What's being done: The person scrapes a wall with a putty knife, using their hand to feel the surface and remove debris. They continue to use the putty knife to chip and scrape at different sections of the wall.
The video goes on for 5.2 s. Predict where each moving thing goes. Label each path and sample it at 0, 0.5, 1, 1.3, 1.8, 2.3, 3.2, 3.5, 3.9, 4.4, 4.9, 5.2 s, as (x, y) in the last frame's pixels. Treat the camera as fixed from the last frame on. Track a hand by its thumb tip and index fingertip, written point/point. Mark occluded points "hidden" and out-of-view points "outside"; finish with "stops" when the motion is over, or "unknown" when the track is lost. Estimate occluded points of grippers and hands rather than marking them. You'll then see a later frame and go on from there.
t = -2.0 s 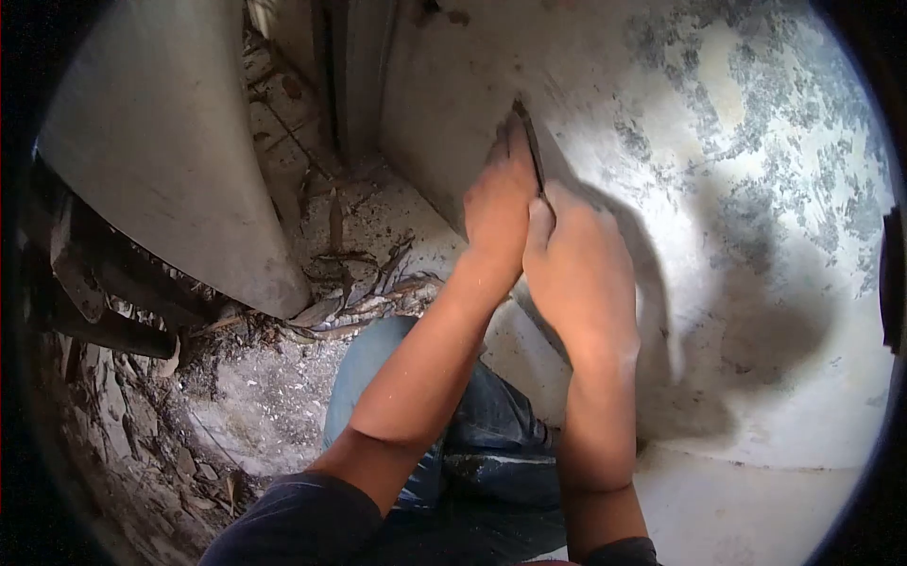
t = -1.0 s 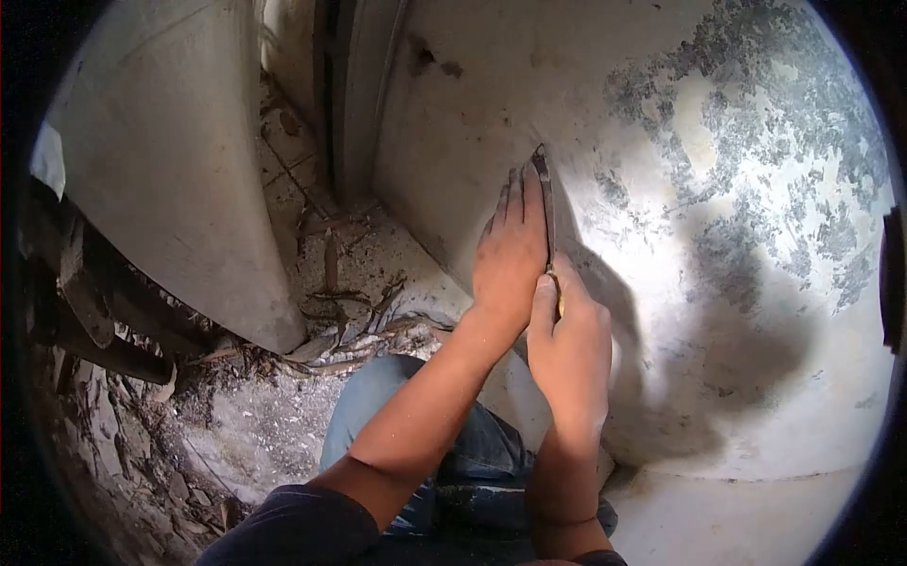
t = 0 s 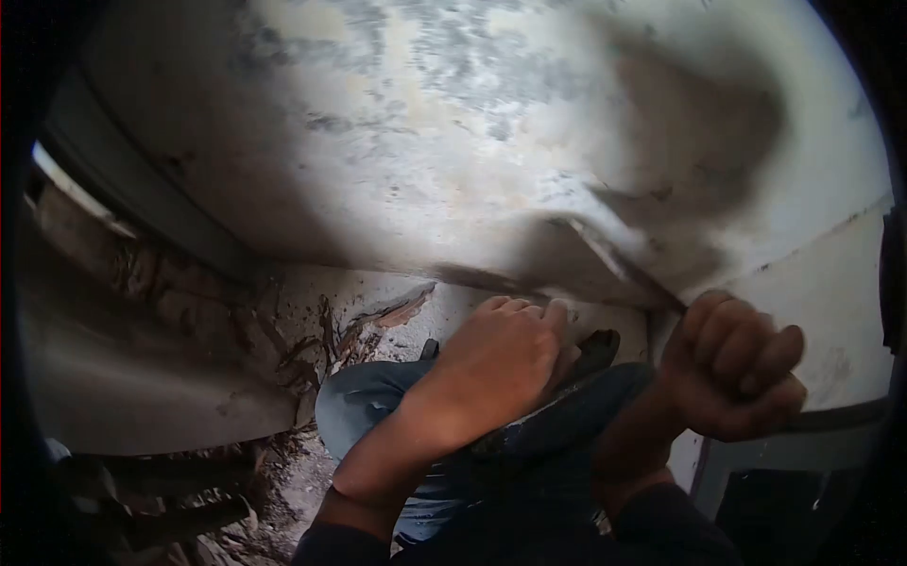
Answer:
putty knife with yellow handle: (666, 297) (650, 228) (642, 254) (611, 260) (585, 256) (595, 291) (623, 264) (575, 281) (506, 311) (488, 298) (451, 299) (434, 303)
left hand: (571, 351)/(563, 289) (568, 327)/(560, 313) (539, 352)/(530, 330) (536, 351)/(526, 337) (536, 361)/(529, 351) (544, 362)/(538, 350) (299, 416)/(301, 406) (468, 322)/(434, 255) (479, 303)/(446, 245) (486, 281)/(451, 244) (452, 276)/(414, 251) (437, 276)/(395, 259)
right hand: (796, 382)/(751, 379) (706, 242)/(692, 273) (687, 296)/(684, 306) (622, 291)/(628, 280) (585, 258)/(587, 267) (634, 296)/(629, 323) (682, 258)/(673, 285) (646, 286)/(625, 305) (562, 344)/(530, 323) (513, 324)/(506, 299) (463, 324)/(455, 303) (450, 332)/(438, 311)

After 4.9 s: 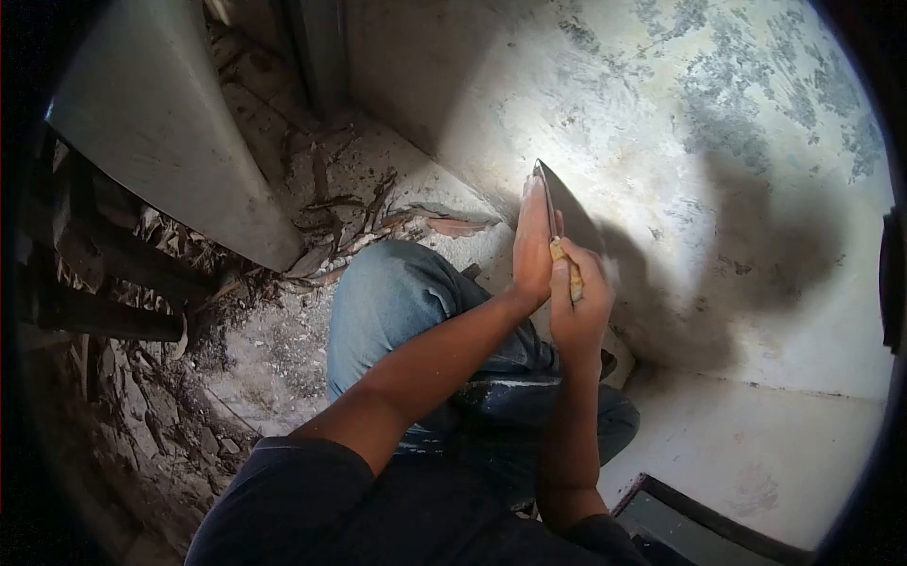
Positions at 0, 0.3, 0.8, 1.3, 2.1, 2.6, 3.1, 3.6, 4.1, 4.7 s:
putty knife with yellow handle: (554, 238) (544, 231) (526, 164) (523, 161) (513, 153) (508, 148) (508, 147) (514, 147) (523, 151) (535, 144)
left hand: (556, 221)/(539, 180) (548, 213)/(523, 175) (528, 134)/(484, 99) (520, 151)/(494, 118) (517, 141)/(487, 112) (520, 139)/(488, 110) (528, 133)/(481, 105) (528, 140)/(487, 111) (526, 138)/(486, 101) (535, 140)/(495, 95)
right hand: (563, 263)/(564, 242) (557, 262)/(556, 238) (540, 214)/(537, 178) (532, 178)/(531, 164) (521, 166)/(522, 154) (510, 159)/(515, 149) (513, 151)/(520, 143) (516, 148)/(520, 145) (533, 162)/(534, 152) (545, 158)/(545, 146)

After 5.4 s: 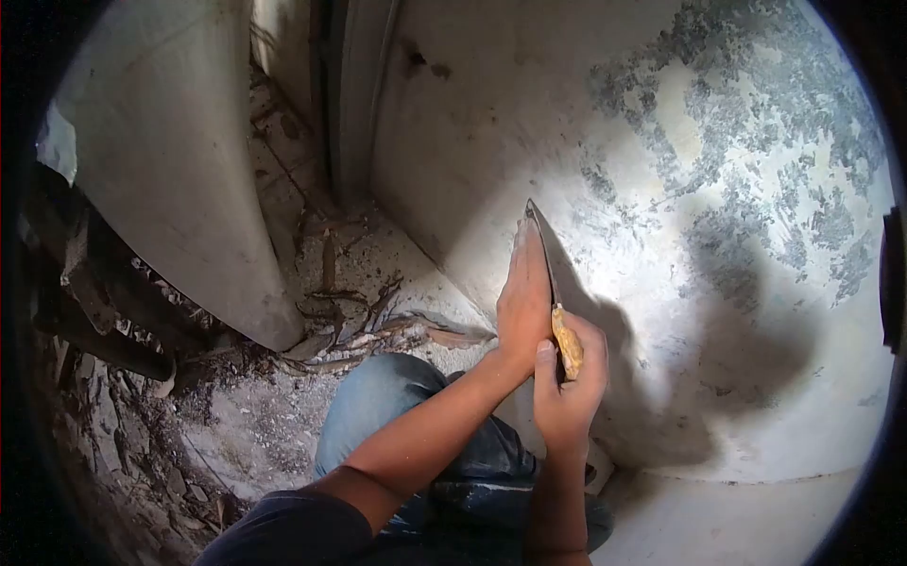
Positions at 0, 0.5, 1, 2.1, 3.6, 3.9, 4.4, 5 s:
putty knife with yellow handle: (556, 300) (562, 309) (566, 314) (568, 248) (644, 190) (641, 187) (700, 219) (703, 185)
left hand: (546, 283)/(528, 222) (550, 287)/(542, 228) (569, 286)/(553, 230) (577, 211)/(573, 155) (640, 161)/(627, 71) (636, 168)/(621, 81) (687, 205)/(669, 97) (692, 171)/(653, 69)
right hand: (548, 346)/(565, 317) (551, 362)/(581, 328) (565, 373)/(580, 339) (558, 316)/(577, 280) (668, 249)/(667, 212) (674, 247)/(667, 211) (744, 290)/(723, 257) (763, 243)/(730, 219)

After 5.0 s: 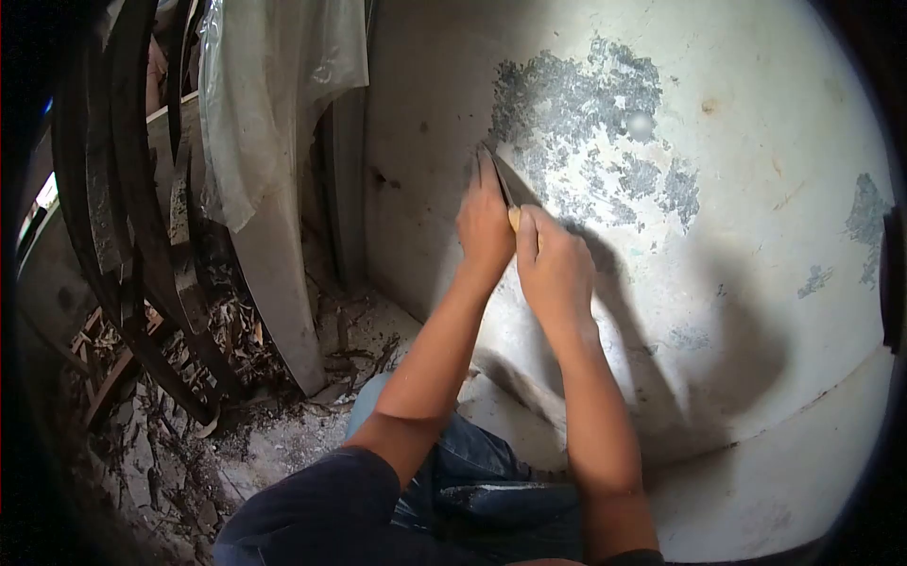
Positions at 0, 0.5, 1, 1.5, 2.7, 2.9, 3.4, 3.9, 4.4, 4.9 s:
putty knife with yellow handle: (510, 205) (504, 197) (501, 196) (520, 203) (507, 193) (504, 192) (497, 188) (488, 199) stops
left hand: (520, 201)/(481, 156) (513, 198)/(481, 156) (511, 192)/(475, 152) (523, 203)/(488, 153) (512, 195)/(482, 152) (501, 190)/(473, 152) (497, 191)/(470, 156) (485, 192)/(461, 148) (499, 191)/(469, 147) (507, 187)/(477, 150)
right hand: (525, 215)/(520, 214) (515, 209)/(517, 212) (508, 203)/(511, 209) (533, 213)/(531, 217) (517, 204)/(519, 209) (517, 206)/(518, 212) (504, 198)/(507, 200) (490, 228)/(509, 207) (278, 547)/(237, 500) outside

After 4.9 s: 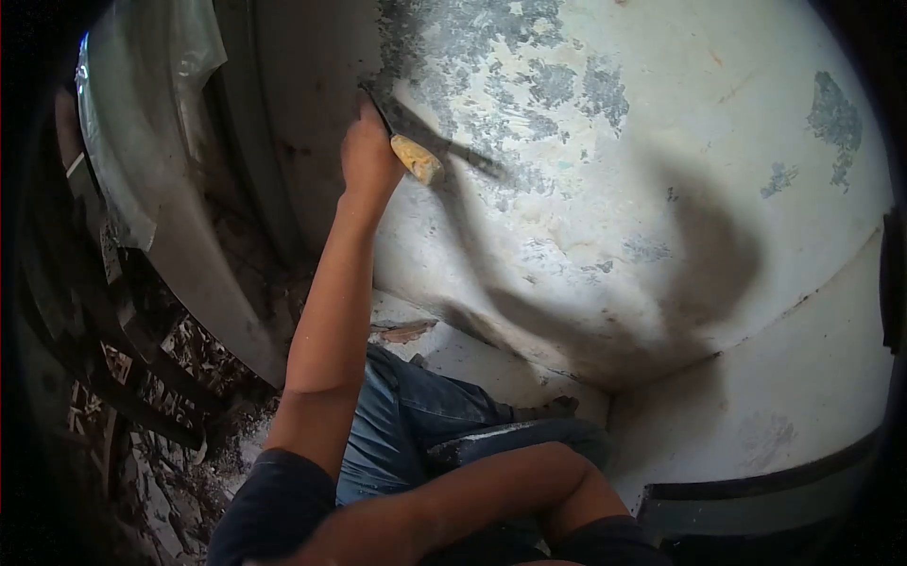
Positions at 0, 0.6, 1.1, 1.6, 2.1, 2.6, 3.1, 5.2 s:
putty knife with yellow handle: (394, 139) (425, 139) (411, 129) (401, 120) (401, 120) (461, 350) (533, 379) (501, 368)
left hand: (411, 125)/(372, 94) (412, 121)/(382, 86) (408, 126)/(384, 96) (397, 122)/(370, 91) (400, 122)/(375, 97) (437, 366)/(427, 324) (376, 359)/(364, 342) unknown
right hand: outside (421, 153)/(439, 132) (409, 138)/(424, 152) (397, 127)/(411, 142) (395, 127)/(414, 141) (483, 358)/(482, 351) (558, 365)/(550, 364) (564, 315)/(540, 328)

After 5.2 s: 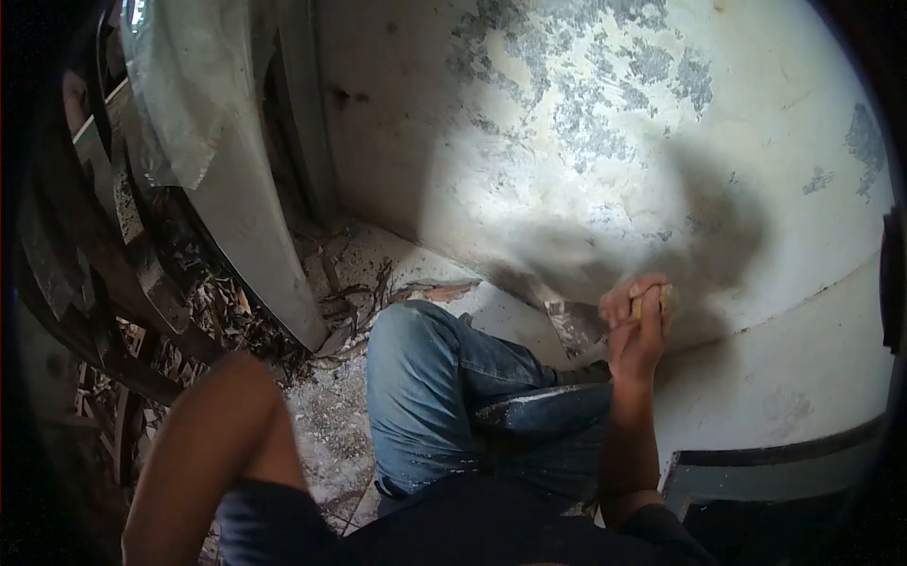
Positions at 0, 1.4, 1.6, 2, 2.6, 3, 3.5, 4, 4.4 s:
putty knife with yellow handle: (602, 323) (528, 81) (526, 81) (527, 81) (521, 74) (527, 75) (529, 60) (515, 62) (499, 83)
right hand: (663, 274)/(640, 285) (543, 97)/(534, 76) (543, 95)/(534, 77) (546, 91)/(538, 76) (541, 83)/(530, 69) (539, 82)/(529, 69) (542, 74)/(539, 65) (529, 70)/(528, 70) (514, 103)/(512, 104)

